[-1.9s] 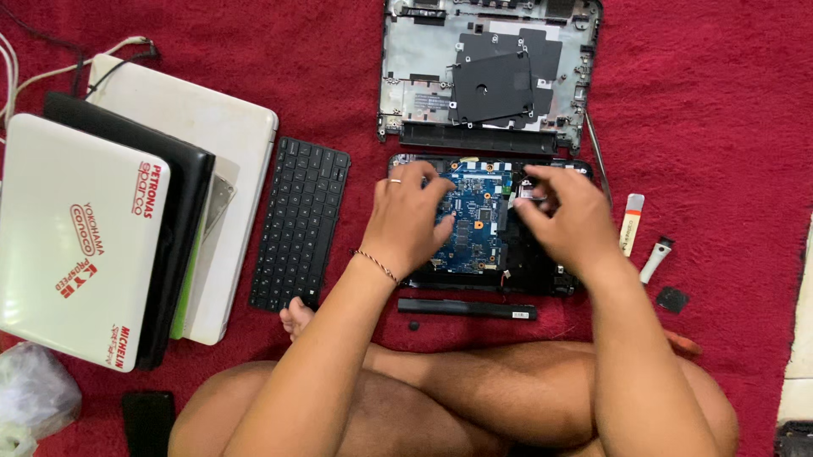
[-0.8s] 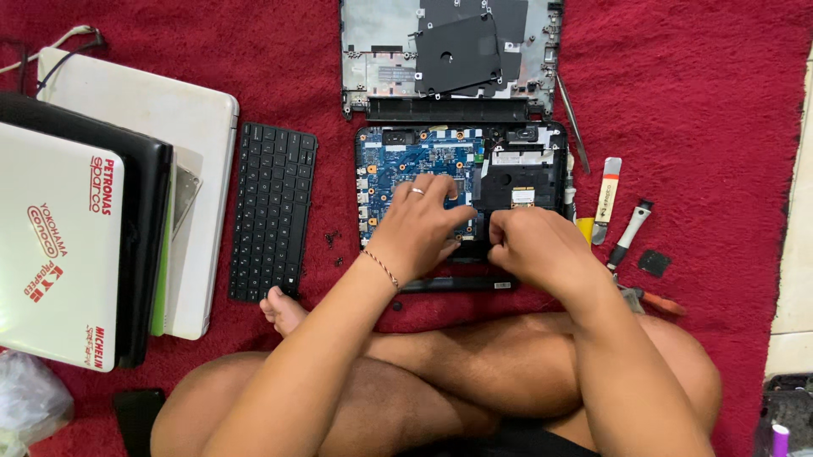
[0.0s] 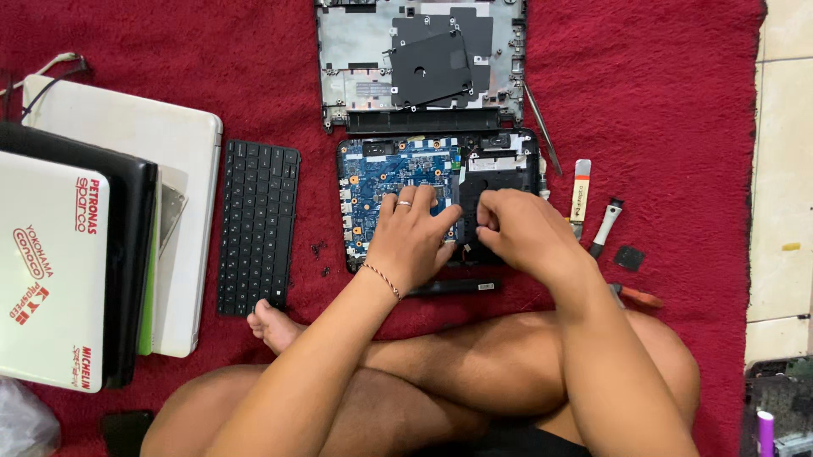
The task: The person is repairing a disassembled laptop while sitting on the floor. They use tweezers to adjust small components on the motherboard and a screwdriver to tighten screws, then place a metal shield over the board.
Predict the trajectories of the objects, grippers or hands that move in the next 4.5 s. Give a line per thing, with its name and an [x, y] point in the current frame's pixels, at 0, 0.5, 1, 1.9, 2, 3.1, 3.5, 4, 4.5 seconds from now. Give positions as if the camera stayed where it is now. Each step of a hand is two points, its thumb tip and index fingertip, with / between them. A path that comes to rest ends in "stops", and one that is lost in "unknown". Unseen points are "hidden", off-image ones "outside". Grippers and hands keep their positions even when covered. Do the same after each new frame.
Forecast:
silver metal tweezers: [542, 127] [542, 127] [542, 127] [542, 127] [541, 119] [516, 153] [489, 153] [467, 156] [485, 150]
left hand: [447, 246]/[454, 214] [447, 250]/[453, 214] [486, 274]/[494, 243] [503, 260]/[510, 214] [453, 268]/[452, 218] [394, 213]/[383, 165] [399, 214]/[385, 158] [399, 201]/[388, 154] [394, 160]/[397, 136]
right hand: [480, 234]/[483, 224] [534, 222]/[523, 211] [786, 220]/[812, 211] [542, 150]/[545, 124] [536, 143]/[543, 128] [490, 143]/[480, 150] [456, 155]/[461, 143] [442, 150]/[447, 148] [458, 141]/[462, 134]

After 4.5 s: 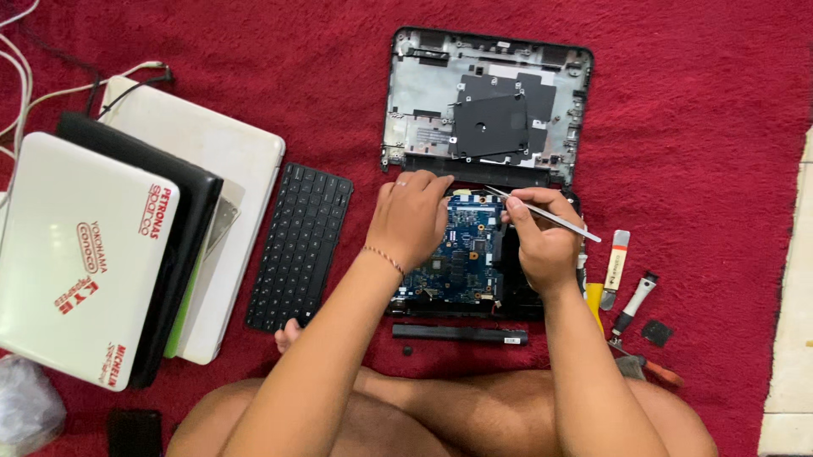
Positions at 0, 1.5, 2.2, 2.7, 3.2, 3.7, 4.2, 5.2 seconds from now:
silver metal tweezers: [544, 213] [524, 206] [530, 205] [553, 203] [570, 198] [568, 197] [554, 205] [588, 198]
left hand: [443, 201]/[448, 179] [448, 194]/[457, 186] [458, 190]/[453, 191] [460, 201]/[453, 194] [475, 181]/[484, 176] [475, 187]/[479, 185] [482, 193]/[478, 188] [494, 202]/[494, 195]
right hand: [512, 196]/[516, 190] [488, 195]/[494, 193] [489, 189]/[495, 193] [498, 197]/[503, 199] [516, 193]/[522, 188] [514, 191]/[522, 187] [508, 190]/[513, 188] [538, 193]/[543, 194]

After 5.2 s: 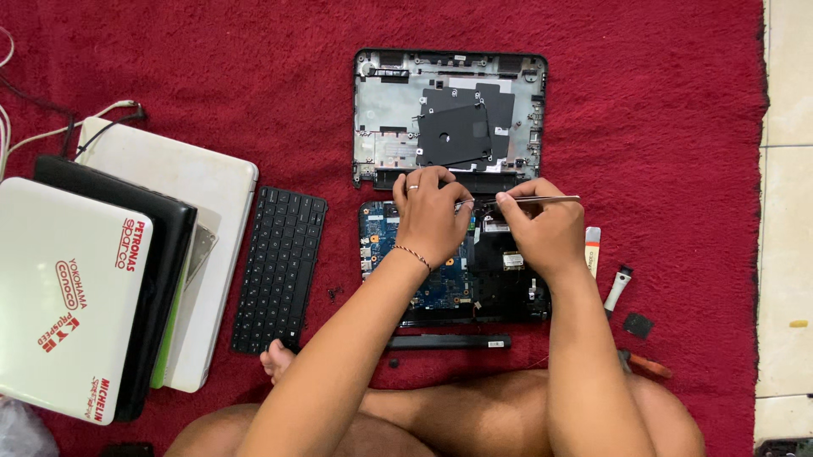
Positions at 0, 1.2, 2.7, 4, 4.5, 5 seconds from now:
silver metal tweezers: [536, 199] [554, 200] [513, 234] [514, 234] [488, 253] [463, 262]
left hand: [465, 210]/[464, 202] [461, 212]/[456, 206] [444, 282]/[450, 242] [440, 277]/[442, 240] [389, 255]/[390, 246] [392, 268]/[392, 250]
right hand: [503, 198]/[508, 199] [516, 203]/[523, 200] [485, 236]/[488, 224] [481, 235]/[482, 226] [454, 256]/[454, 249] [439, 272]/[438, 263]

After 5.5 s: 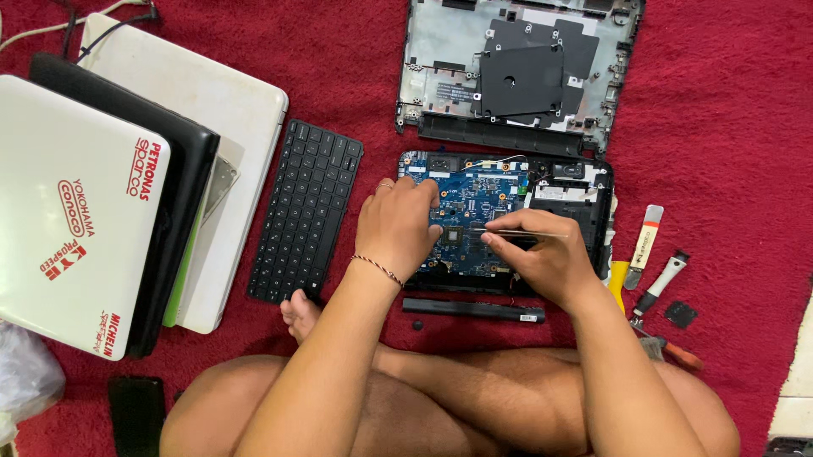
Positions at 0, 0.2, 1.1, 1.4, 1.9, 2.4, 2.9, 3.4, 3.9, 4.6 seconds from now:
silver metal tweezers: [518, 232] [516, 233] [517, 248] [504, 240] [526, 218] [698, 173] [646, 187] stops
left hand: [435, 231]/[432, 210] [435, 230]/[431, 209] [435, 226]/[430, 209] [435, 226]/[430, 209] [452, 232]/[454, 228] [464, 223]/[466, 221] [450, 236]/[439, 237] [441, 239]/[431, 247] [418, 284]/[416, 287] [438, 245]/[453, 209]
right hand: [488, 236]/[488, 228] [487, 240]/[488, 230] [480, 240]/[481, 236] [483, 239]/[484, 231] [495, 229]/[498, 217] [685, 195]/[700, 182] [564, 217]/[569, 209] [448, 273]/[451, 264] [451, 273]/[451, 270] [493, 228]/[508, 197]

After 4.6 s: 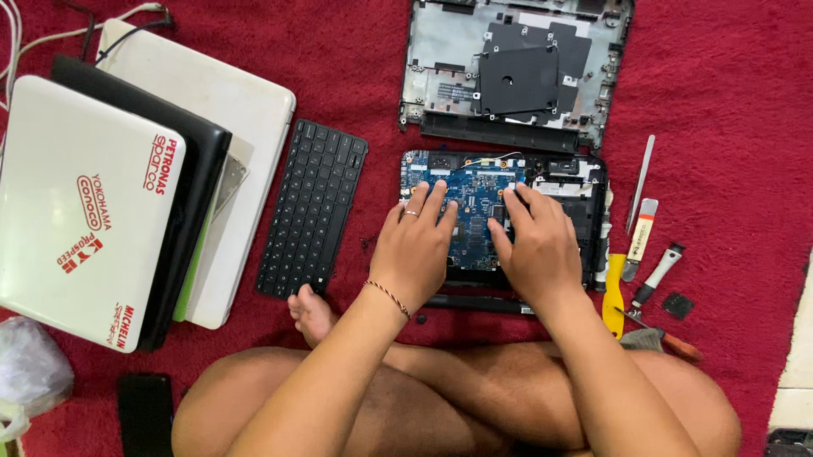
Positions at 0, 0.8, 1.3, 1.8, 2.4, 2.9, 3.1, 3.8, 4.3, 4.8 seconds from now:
silver metal tweezers: [640, 182] [640, 182] [640, 182] [640, 182] [640, 182] [640, 182] [640, 182] [634, 173] [533, 238] [473, 277]
left hand: [439, 240]/[453, 205] [430, 249]/[437, 249] [427, 271]/[421, 261] [425, 263]/[418, 254] [412, 259]/[412, 249] [425, 253]/[430, 245] [422, 254]/[426, 244] [451, 271]/[454, 256] [423, 253]/[421, 242] [421, 241]/[425, 237]
right hand: [493, 222]/[507, 192] [476, 254]/[476, 232] [452, 269]/[454, 262] [449, 272]/[446, 270] [450, 272]/[447, 274] [450, 276]/[455, 279] [451, 269]/[457, 274] [622, 187]/[639, 184] [523, 235]/[519, 229] [458, 279]/[449, 274]

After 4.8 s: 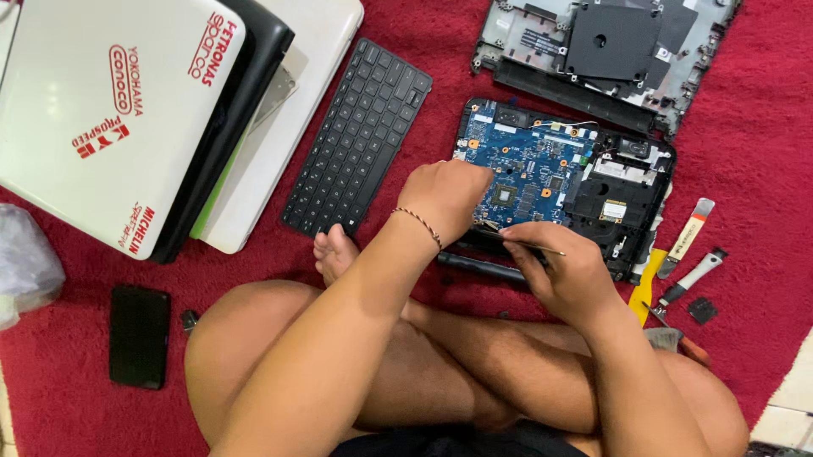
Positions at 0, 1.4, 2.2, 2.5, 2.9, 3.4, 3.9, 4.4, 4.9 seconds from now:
silver metal tweezers: [527, 244] [517, 246] [520, 242] [535, 225] [503, 253] [467, 284] stops
left hand: [468, 200]/[473, 197] [461, 208]/[478, 186] [464, 207]/[481, 182] [464, 201]/[475, 193] [470, 220]/[473, 219] [478, 225]/[476, 223] [476, 225]/[474, 227] [474, 226]/[470, 224] [474, 222]/[470, 221]
right hand: [511, 244]/[503, 237] [503, 248]/[492, 241] [505, 243]/[501, 236] [516, 232]/[514, 230] [488, 289]/[496, 280] [498, 246]/[503, 230] [498, 238]/[496, 232] [500, 234]/[500, 230] [499, 233]/[501, 226]

